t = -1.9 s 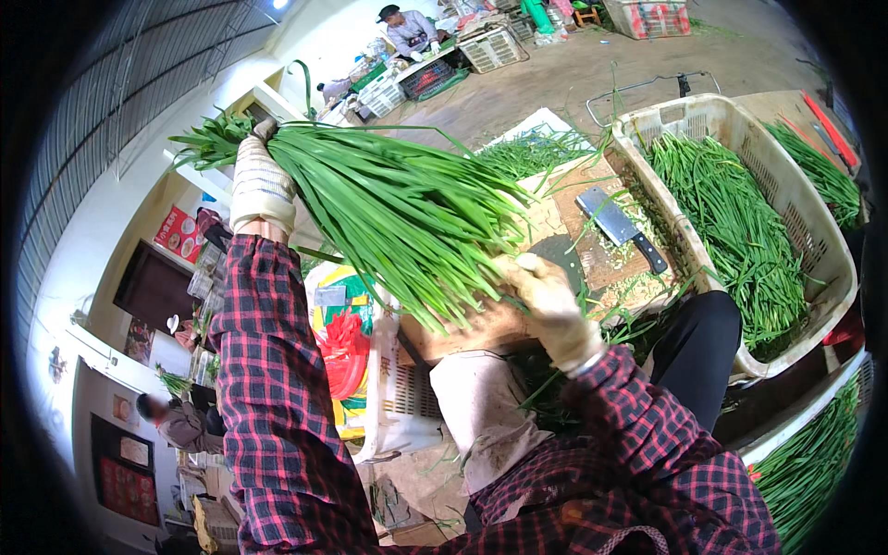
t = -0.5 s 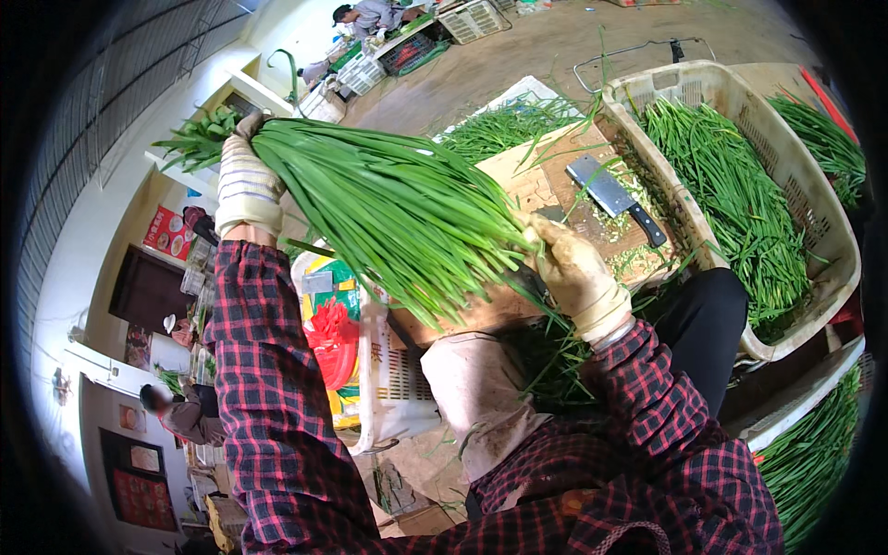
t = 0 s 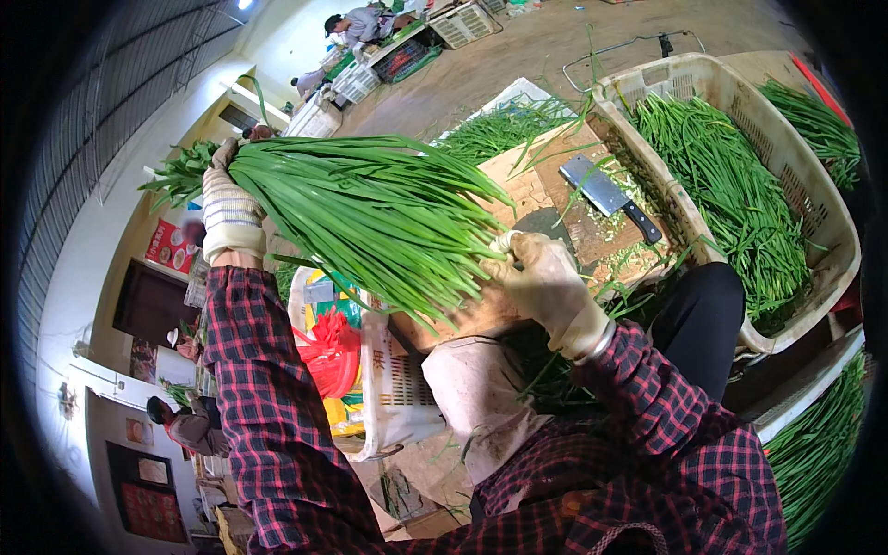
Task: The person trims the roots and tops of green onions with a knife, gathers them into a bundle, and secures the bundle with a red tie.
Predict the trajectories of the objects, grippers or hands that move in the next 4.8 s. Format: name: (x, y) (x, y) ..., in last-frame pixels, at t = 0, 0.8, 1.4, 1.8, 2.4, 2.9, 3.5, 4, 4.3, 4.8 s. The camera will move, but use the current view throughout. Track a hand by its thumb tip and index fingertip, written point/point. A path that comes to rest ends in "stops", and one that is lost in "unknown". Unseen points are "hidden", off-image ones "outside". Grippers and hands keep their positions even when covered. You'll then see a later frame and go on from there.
bunch of green onions: (361, 208) (348, 258) (321, 270) (308, 316) (303, 340) (316, 365) (311, 371) (296, 375) (310, 366) (325, 370)
left hand: (225, 150)/(233, 139) (210, 193)/(225, 185) (175, 227)/(189, 209) (152, 273)/(168, 261) (145, 319)/(150, 296) (145, 354)/(146, 328) (161, 361)/(161, 330) (179, 340)/(183, 311) (169, 344)/(170, 312) (161, 353)/(161, 316)
right hand: (484, 271)/(504, 253) (521, 367)/(521, 366) (538, 355)/(550, 351) (495, 306)/(503, 262) (606, 368)/(606, 358) (449, 332)/(455, 319) (444, 315)/(444, 308) (493, 345)/(490, 336) (505, 350)/(497, 344) (524, 354)/(517, 327)

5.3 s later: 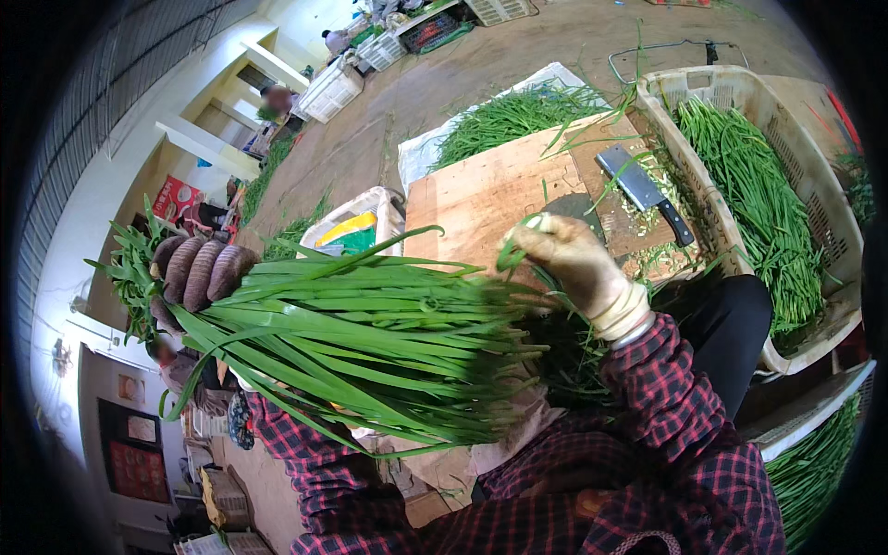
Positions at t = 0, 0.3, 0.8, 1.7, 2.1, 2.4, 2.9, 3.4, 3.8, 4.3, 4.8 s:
bunch of green onions: (347, 333) (340, 329) (381, 281) (391, 169) (472, 366) (521, 402) (551, 406) (527, 408) (531, 407) (516, 398) (507, 412)
left hand: (157, 305)/(160, 261) (136, 307)/(138, 263) (219, 179)/(226, 155) (285, 135)/(274, 118) (329, 413)/(344, 377) (361, 468)/(363, 447) (520, 380)/(544, 363) (490, 366)/(528, 372) (499, 396)/(526, 377) (508, 415)/(520, 372) (526, 420)/(537, 357)
right hand: (526, 236)/(513, 242) (600, 309)/(608, 295) (492, 317)/(480, 324) (483, 307)/(457, 308) (514, 321)/(485, 324) (521, 321)/(490, 329) (555, 312)/(523, 324) (531, 305)/(523, 309) (607, 336)/(623, 317) (536, 357)/(530, 330) (533, 365)/(536, 323)

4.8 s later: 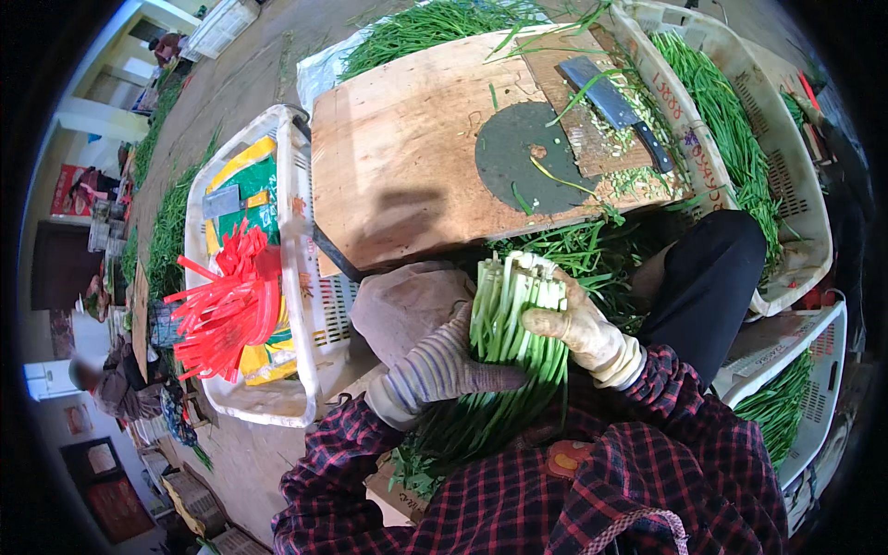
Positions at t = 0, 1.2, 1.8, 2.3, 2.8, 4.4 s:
bunch of green onions: (497, 382) (518, 384) (513, 375) (510, 390) (516, 390) (529, 366)
red tie strip: hidden hidden hidden (219, 240) (142, 178) (454, 327)
left hand: (523, 389)/(516, 303) (525, 410)/(518, 330) (512, 424)/(516, 354) (512, 431)/(503, 357) (505, 439)/(503, 355) (529, 398)/(527, 340)
right hand: (528, 321)/(516, 262) (540, 347)/(525, 288) (234, 247)/(236, 207) (225, 251)/(218, 218) (167, 154)/(162, 178) (568, 383)/(572, 374)

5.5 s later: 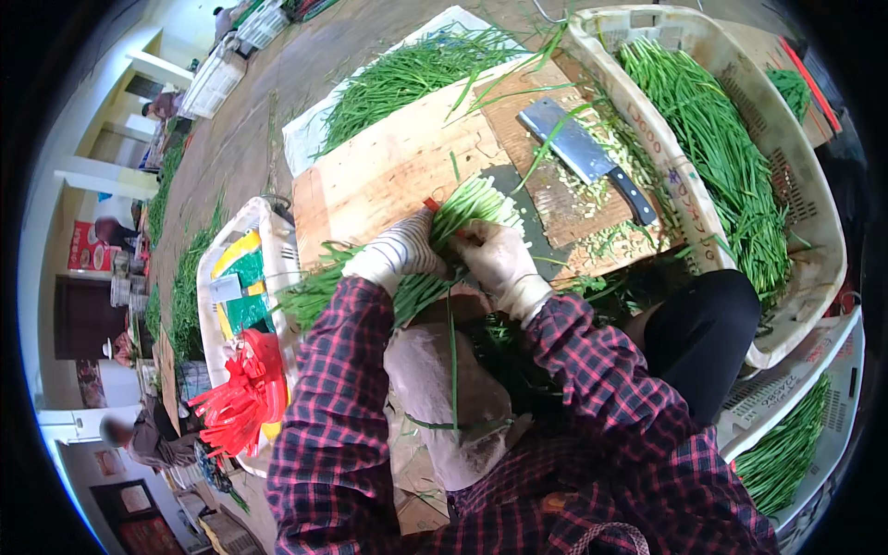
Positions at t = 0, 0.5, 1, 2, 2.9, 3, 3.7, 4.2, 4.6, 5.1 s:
bunch of green onions: (413, 266) (400, 260) (393, 259) (403, 267) (410, 263) (401, 263) (401, 270) (400, 267) (381, 277) (388, 275)
red tie strip: (436, 211) (458, 247) (480, 285) (487, 298) (485, 264) (469, 268) (460, 226) (472, 221) (457, 232) (470, 249)
left hand: (447, 274)/(434, 217) (458, 272)/(429, 214) (445, 278)/(430, 215) (459, 288)/(439, 216) (472, 280)/(440, 214) (468, 284)/(436, 212) (448, 215)/(448, 206) (458, 216)/(451, 212) (448, 219)/(443, 211) (453, 234)/(449, 227)
right hand: (453, 241)/(457, 233) (468, 299)/(470, 278) (463, 211)/(465, 174) (507, 301)/(502, 289) (473, 280)/(478, 259) (462, 274)/(475, 265) (452, 226)/(463, 210) (455, 213)/(469, 206) (437, 207)/(445, 200) (450, 214)/(462, 211)

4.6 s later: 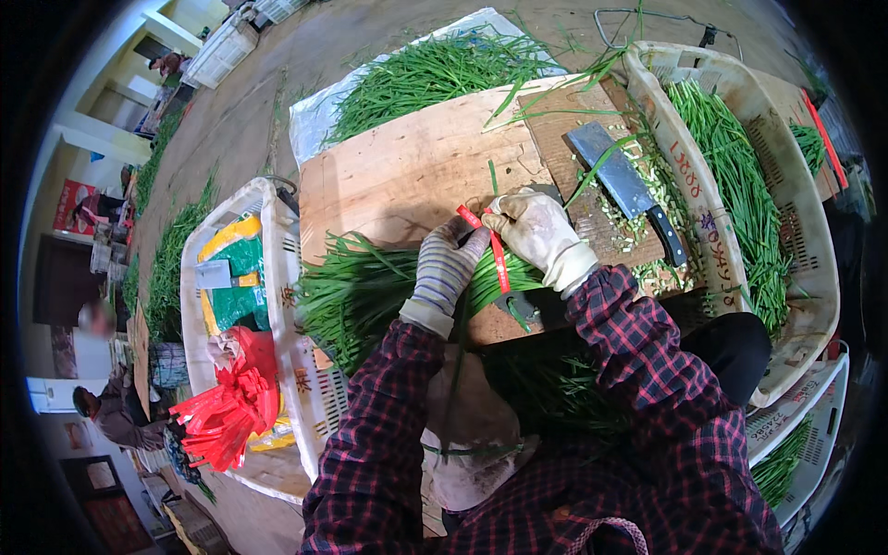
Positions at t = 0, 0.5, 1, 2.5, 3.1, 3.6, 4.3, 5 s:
bunch of green onions: (409, 282) (420, 280) (427, 269) (389, 179) (461, 180) (451, 195) (455, 183) (445, 193)
red tie strip: (494, 244) (505, 264) (506, 275) (411, 99) (488, 237) (509, 230) (518, 227) (507, 241)
left hand: (491, 230)/(484, 221) (496, 247)/(492, 239) (494, 268)/(502, 248) (393, 67)/(375, 64) (482, 190)/(473, 177) (489, 236)/(517, 200) (489, 230)/(511, 199) (486, 239)/(512, 208)
right hand: (486, 217)/(492, 209) (492, 224)/(504, 224) (482, 234)/(477, 229) (527, 478)/(506, 452) (614, 331)/(620, 304) (541, 282)/(546, 274) (526, 266)/(538, 265) (533, 275)/(561, 266)

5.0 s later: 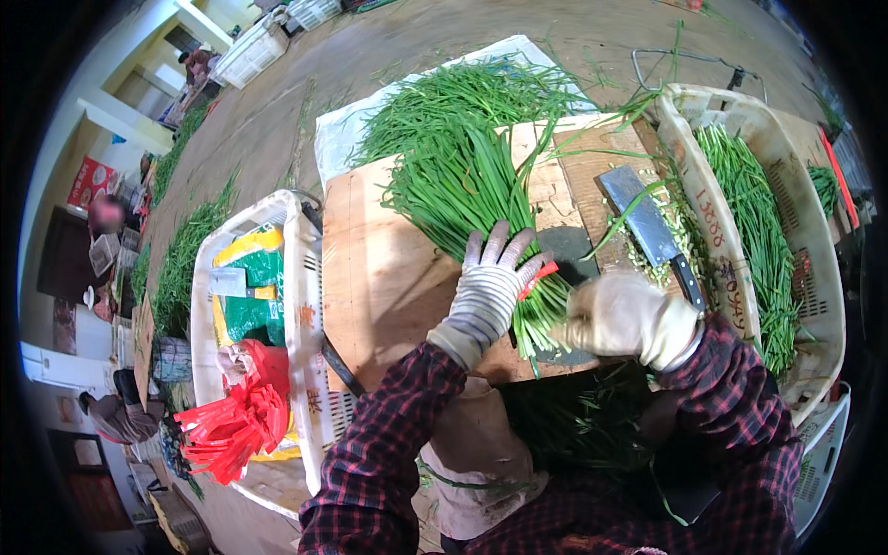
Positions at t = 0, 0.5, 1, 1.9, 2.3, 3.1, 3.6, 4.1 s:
bunch of green onions: (483, 225) (497, 240) (539, 329) (528, 363) (487, 366) (452, 359) (478, 377) (486, 375)
red tie strip: (538, 277) (533, 287) (560, 399) (527, 442) (481, 473) (444, 490) (464, 512) (464, 505)
left hand: (519, 275)/(548, 246) (515, 279)/(530, 285) (543, 400)/(543, 372) (507, 460)/(523, 425) (463, 488)/(472, 443) (434, 505)/(434, 452) (459, 529)/(462, 466) (453, 520)/(463, 461)
right hand: (566, 319)/(592, 311) (534, 328)/(554, 298) (558, 427)/(556, 407) (564, 304)/(569, 280) (677, 357)/(670, 359) (614, 419)/(618, 408) (546, 405)/(575, 331) (551, 403)/(566, 363)

